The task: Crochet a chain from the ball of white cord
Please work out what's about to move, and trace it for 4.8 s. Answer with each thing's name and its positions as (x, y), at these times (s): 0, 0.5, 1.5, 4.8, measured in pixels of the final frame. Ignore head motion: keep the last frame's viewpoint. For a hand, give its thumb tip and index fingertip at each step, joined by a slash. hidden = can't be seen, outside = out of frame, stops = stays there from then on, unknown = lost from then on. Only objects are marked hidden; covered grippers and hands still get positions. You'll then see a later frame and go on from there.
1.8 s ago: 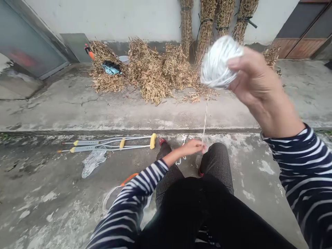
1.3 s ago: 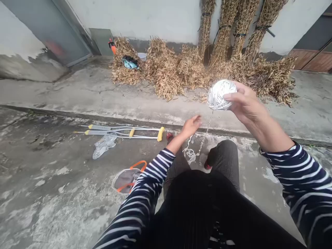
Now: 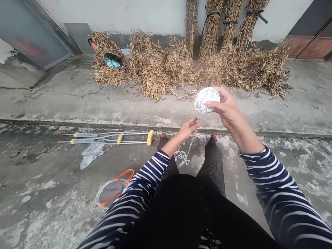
ball of white cord: (207, 100) (197, 101) (194, 123) (230, 9)
left hand: (202, 123)/(200, 120) (194, 125)/(194, 130) (186, 111)/(186, 118) (197, 125)/(198, 119)
right hand: (204, 104)/(209, 91) (191, 105)/(201, 90) (190, 130)/(193, 117) (217, 23)/outside

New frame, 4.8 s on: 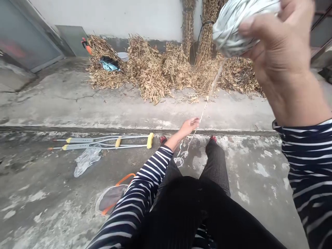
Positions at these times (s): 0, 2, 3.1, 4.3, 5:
ball of white cord: (243, 24) (217, 61) hidden (218, 90) (211, 89)
left hand: (199, 125)/(200, 120) (199, 124)/(199, 118) (201, 127)/(201, 120) (200, 142)/(200, 146) (210, 110)/(208, 115)
right hand: (234, 35)/outside (221, 62)/(227, 43) unknown

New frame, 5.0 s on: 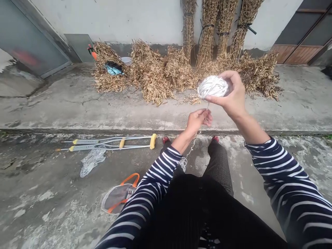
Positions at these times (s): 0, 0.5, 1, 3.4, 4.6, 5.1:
ball of white cord: (213, 88) (205, 117) (200, 131) hidden hidden hidden
left hand: (212, 108)/(210, 114) (204, 123)/(202, 129) (197, 116)/(198, 120) unknown
right hand: (205, 100)/(217, 80) (200, 124)/(205, 112) (201, 132)/(199, 123) unknown

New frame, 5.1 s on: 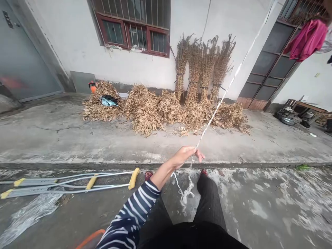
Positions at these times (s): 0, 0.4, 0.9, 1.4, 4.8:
ball of white cord: hidden hidden (194, 90) (218, 58) hidden
left hand: (199, 150)/(198, 158) (191, 158)/(191, 161) (196, 102)/(198, 100) (195, 127)/(196, 133) (205, 145)/(203, 150)

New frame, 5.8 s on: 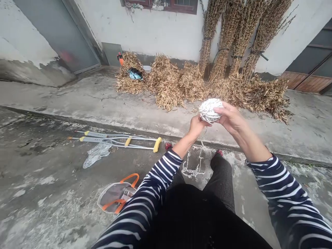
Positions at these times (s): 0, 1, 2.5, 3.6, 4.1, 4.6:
ball of white cord: (211, 111) (227, 95) (217, 141) (240, 143) (254, 145) (257, 155)
left hand: (212, 120)/(211, 116) (216, 135)/(215, 139) (207, 127)/(203, 130) (202, 130)/(199, 133) unknown
right hand: (213, 109)/(212, 103) (217, 104)/(231, 89) (222, 143)/(212, 131) unknown

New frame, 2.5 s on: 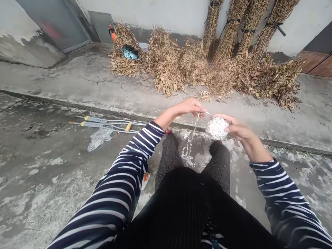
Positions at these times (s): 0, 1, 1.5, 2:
ball of white cord: (217, 128) (241, 131) (257, 132) (257, 143)

